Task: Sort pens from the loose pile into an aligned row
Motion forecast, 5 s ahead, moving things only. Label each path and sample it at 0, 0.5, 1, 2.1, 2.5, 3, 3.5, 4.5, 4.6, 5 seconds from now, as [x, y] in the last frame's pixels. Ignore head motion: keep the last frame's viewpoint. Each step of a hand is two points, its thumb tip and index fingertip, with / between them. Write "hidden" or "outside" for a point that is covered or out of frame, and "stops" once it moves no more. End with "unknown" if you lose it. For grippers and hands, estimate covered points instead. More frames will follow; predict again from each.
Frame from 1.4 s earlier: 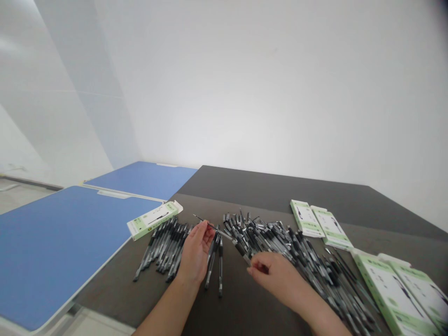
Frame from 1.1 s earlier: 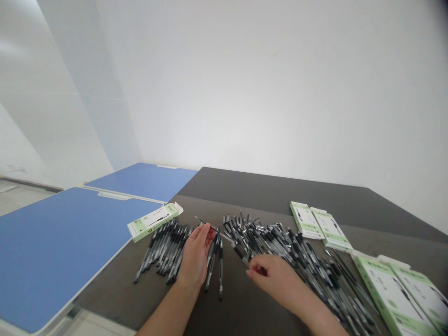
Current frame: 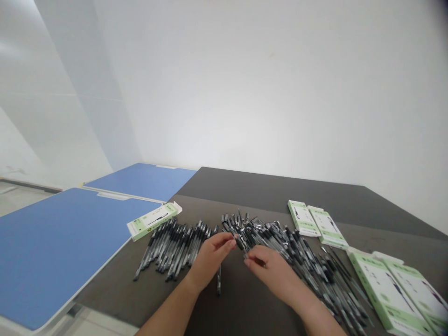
clear pen with black grip: [246, 252] [273, 231] [268, 234] [242, 255] [244, 254] [245, 249] [247, 252] [246, 258] stops
left hand: [234, 240]/[236, 239] [230, 240]/[231, 239] [237, 239]/[235, 244] [223, 228]/[225, 231] [231, 234]/[232, 236] [231, 234]/[234, 234] [233, 236]/[237, 235] [236, 237]/[240, 238] [235, 237]/[239, 236] [237, 239]/[240, 241]
right hand: [249, 260]/[252, 270] [270, 232]/[266, 233] [264, 235]/[262, 236] [243, 262]/[243, 271] [243, 260]/[242, 267] [245, 252]/[238, 249] [244, 253]/[240, 252] [244, 251]/[237, 251] [240, 255]/[241, 250] [239, 256]/[239, 259]

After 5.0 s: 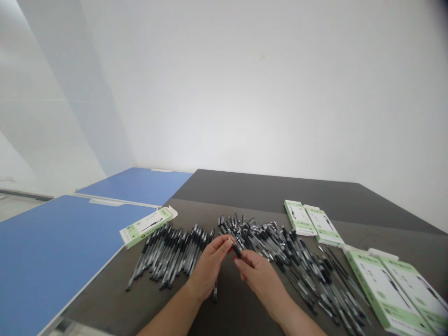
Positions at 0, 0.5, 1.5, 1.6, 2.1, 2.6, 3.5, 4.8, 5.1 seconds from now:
clear pen with black grip: [243, 259] [260, 245] [253, 250] [250, 253] [245, 259] [243, 256] [220, 273] [224, 278] [224, 278]
clear pen cap with black clip: hidden hidden [220, 238] [220, 240] [225, 252] hidden hidden hidden hidden
clear pen with black grip: hidden hidden hidden hidden hidden hidden hidden [267, 224] [255, 242]
left hand: [232, 243]/[236, 244] [236, 233]/[239, 234] [221, 241]/[221, 236] [218, 244]/[220, 238] [226, 256]/[231, 251] [218, 246]/[219, 230] [210, 248]/[215, 245] stops
right hand: [234, 260]/[235, 262] [256, 237]/[253, 246] [249, 250]/[243, 249] [247, 256]/[241, 254] [243, 260]/[238, 261] [243, 255]/[236, 255] [222, 270]/[221, 263] [268, 225]/[268, 230] [257, 243]/[256, 247]

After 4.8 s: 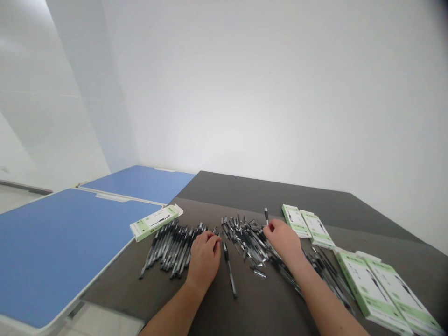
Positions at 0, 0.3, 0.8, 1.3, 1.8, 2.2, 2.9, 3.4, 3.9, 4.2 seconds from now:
clear pen with black grip: [268, 225] [256, 240] [255, 247] [256, 245] [252, 245] [250, 245] [247, 254] [247, 253] [247, 252] [259, 244]
thin ink refill: hidden hidden hidden hidden [245, 255] [230, 239] [217, 229] [221, 227] [230, 232] [228, 231]
left hand: [217, 243]/[222, 242] [219, 244]/[223, 243] [219, 244]/[224, 243] [219, 244]/[224, 243] [244, 240]/[246, 247] [228, 231]/[231, 236] [214, 225]/[214, 227] [225, 230]/[226, 230] [232, 235]/[234, 232] [231, 234]/[232, 230]
right hand: [269, 226]/[268, 231] [258, 242]/[256, 245] [256, 250]/[258, 252] [260, 250]/[258, 254] [245, 253]/[248, 259] [250, 243]/[245, 256] [243, 256]/[243, 269] [243, 254]/[241, 263] [242, 252]/[239, 261] [255, 240]/[248, 246]

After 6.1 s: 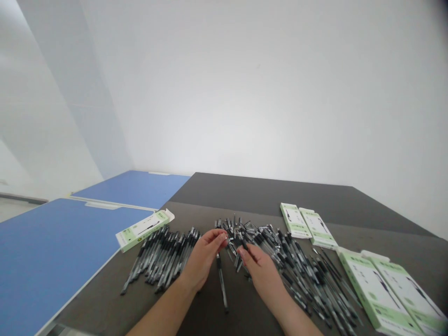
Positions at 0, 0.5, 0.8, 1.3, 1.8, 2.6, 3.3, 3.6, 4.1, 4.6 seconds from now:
clear pen with black grip: [246, 250] [241, 259] [241, 259] [239, 260] [238, 260] [245, 246] [247, 251] [247, 262] [244, 255] [242, 256]
left hand: [225, 236]/[227, 234] [223, 239]/[224, 240] [231, 245]/[230, 246] [229, 246]/[235, 246] [227, 245]/[234, 244] [236, 235]/[243, 235] [236, 236]/[242, 237] [236, 237]/[244, 239] [235, 239]/[244, 236] [236, 239]/[239, 240]
right hand: [240, 249]/[238, 258] [235, 259]/[232, 264] [237, 259]/[232, 255] [235, 255]/[232, 269] [232, 260]/[230, 258] [242, 249]/[241, 250] [239, 250]/[240, 250] [244, 250]/[238, 261] stops

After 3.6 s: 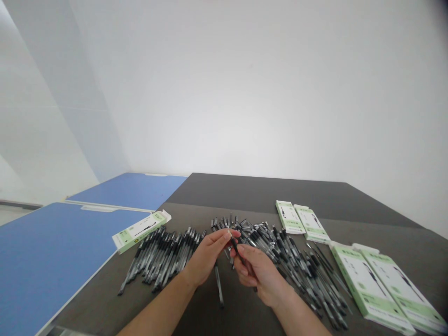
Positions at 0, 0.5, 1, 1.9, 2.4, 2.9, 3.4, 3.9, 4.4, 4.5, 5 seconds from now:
clear pen with black grip: [242, 259] [238, 251] [237, 253] [255, 234] [255, 234] [255, 233] [256, 234] [243, 245] [239, 251] stops
left hand: [230, 235]/[239, 237] [229, 237]/[238, 234] [230, 237]/[234, 238] [225, 255]/[228, 258] [220, 257]/[225, 260] [237, 254]/[239, 257] [236, 249]/[236, 250] [241, 257]/[238, 261] [215, 235]/[216, 235] [215, 234]/[215, 235] [223, 240]/[223, 240]
right hand: [239, 247]/[232, 257] [234, 247]/[234, 261] [236, 248]/[231, 259] [256, 231]/[248, 238] [255, 232]/[248, 237] [255, 232]/[249, 238] [256, 232]/[249, 236] [239, 243]/[236, 249] [234, 251]/[230, 253] stops

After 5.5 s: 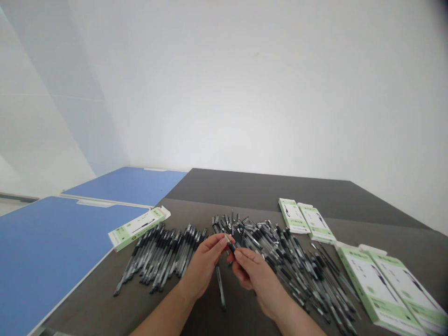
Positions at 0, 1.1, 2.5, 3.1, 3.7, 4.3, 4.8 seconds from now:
clear pen with black grip: [238, 256] [239, 266] [235, 258] [249, 241] [257, 235] [261, 231] [263, 229]
left hand: [227, 242]/[234, 242] [228, 242]/[236, 245] [227, 242]/[232, 242] [229, 256]/[226, 260] [227, 248]/[229, 248] [232, 235]/[232, 239] [230, 234]/[228, 236]
right hand: [236, 251]/[228, 264] [236, 252]/[228, 264] [234, 251]/[230, 265] [250, 236]/[243, 243] [257, 231]/[251, 237] [263, 227]/[256, 234] [264, 226]/[258, 235]

